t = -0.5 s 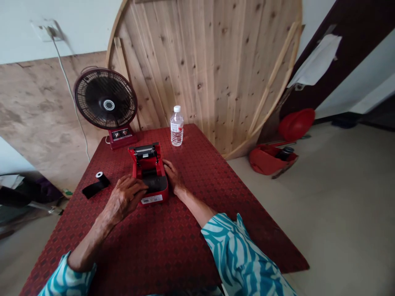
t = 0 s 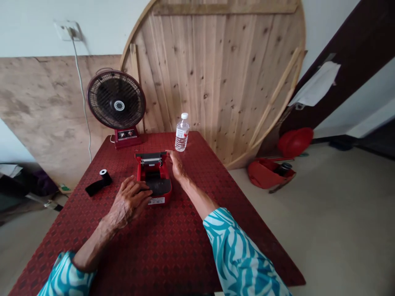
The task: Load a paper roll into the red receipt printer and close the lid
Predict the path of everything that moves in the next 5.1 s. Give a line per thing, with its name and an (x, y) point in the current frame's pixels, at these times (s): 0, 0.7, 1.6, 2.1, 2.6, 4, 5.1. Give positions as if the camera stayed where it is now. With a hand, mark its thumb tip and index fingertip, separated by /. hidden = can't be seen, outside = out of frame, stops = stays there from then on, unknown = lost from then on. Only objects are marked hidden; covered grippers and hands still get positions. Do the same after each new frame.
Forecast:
left hand: (149, 197)/(153, 194) (138, 186)/(143, 179) (138, 184)/(137, 172) (139, 185)/(139, 172) (138, 185)/(141, 175) (153, 178)/(159, 172) (100, 169)/(100, 169)
right hand: (170, 151)/(163, 154) (167, 168)/(165, 163) stops

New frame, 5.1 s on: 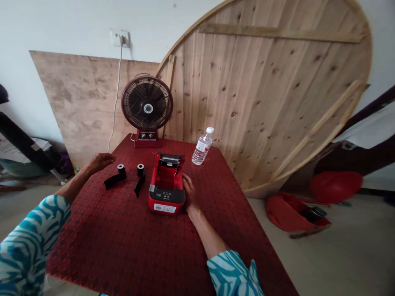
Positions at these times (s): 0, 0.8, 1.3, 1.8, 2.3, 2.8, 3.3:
black paper roll with white core: (122, 171) (150, 173) (158, 177) (166, 181) (169, 184) (167, 185) hidden
left hand: (119, 162)/(118, 162) (147, 176)/(151, 168) (167, 183)/(171, 180) (169, 180)/(171, 177) (166, 189)/(167, 190) (165, 204)/(169, 203) (162, 207)/(168, 204)
right hand: (183, 179)/(180, 174) (182, 179)/(180, 174) (183, 178)/(180, 173) (183, 178)/(180, 173) (182, 179)/(179, 173) (185, 176)/(181, 171) (185, 171)/(181, 175)

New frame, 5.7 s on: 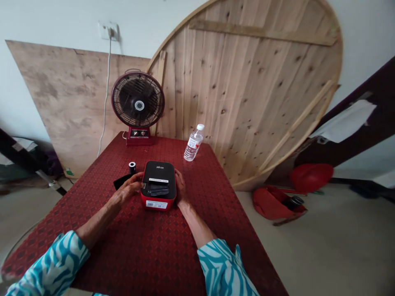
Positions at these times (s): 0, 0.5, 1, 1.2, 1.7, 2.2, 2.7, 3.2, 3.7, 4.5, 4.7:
black paper roll with white core: (133, 168) (133, 168) (133, 168) (133, 168) (133, 168) (133, 168) (133, 168) (132, 167) (154, 169) hidden hidden
black paper roll with white core: hidden hidden (159, 180) (159, 180) (140, 171) (117, 160) (117, 175) stops

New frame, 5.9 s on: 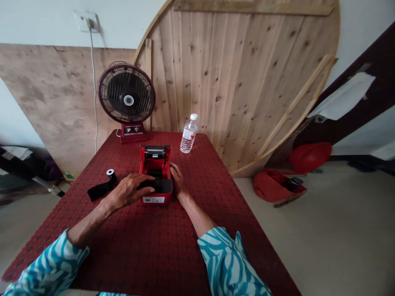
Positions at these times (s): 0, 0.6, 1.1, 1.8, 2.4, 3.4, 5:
left hand: (153, 188)/(155, 180) (153, 195)/(159, 192) (151, 200)/(156, 194) (148, 193)/(147, 178) (142, 179)/(141, 168) (142, 180)/(142, 170) (156, 174)/(159, 173)
right hand: (171, 168)/(167, 163) (171, 167)/(168, 163) (172, 159)/(168, 163) (170, 166)/(168, 161) stops

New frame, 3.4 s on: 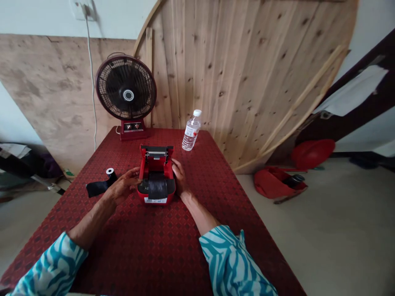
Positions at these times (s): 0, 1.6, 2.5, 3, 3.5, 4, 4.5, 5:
black paper roll with white core: (156, 175) (158, 171) (131, 157) (129, 169) (131, 168) (124, 159) stops
left hand: (143, 180)/(143, 169) (157, 174)/(161, 173) (126, 158)/(131, 152) (122, 160)/(122, 157) (128, 168)/(137, 164) (124, 159)/(122, 156) (106, 170)/(108, 163) (110, 174)/(108, 170)

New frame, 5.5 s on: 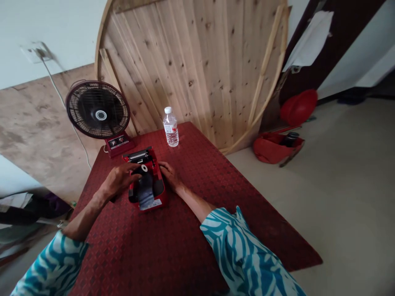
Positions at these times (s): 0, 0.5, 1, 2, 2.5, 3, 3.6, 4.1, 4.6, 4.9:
black paper roll with white core: (143, 171) (145, 177) (148, 179) (147, 183) stops
left hand: (140, 175)/(141, 167) (145, 179)/(150, 177) (144, 188)/(147, 185) (145, 202)/(151, 196) (146, 204)/(142, 188) (147, 204)/(132, 184) (134, 194)/(134, 181) (133, 195)/(134, 181) (133, 195)/(133, 181) (142, 182)/(147, 176)
right hand: (160, 167)/(156, 164) (160, 167)/(156, 164) (160, 167)/(156, 164) (154, 150)/(149, 156) (157, 168)/(154, 163) (159, 169)/(155, 164) (162, 171)/(160, 163) (164, 168)/(162, 161) unknown

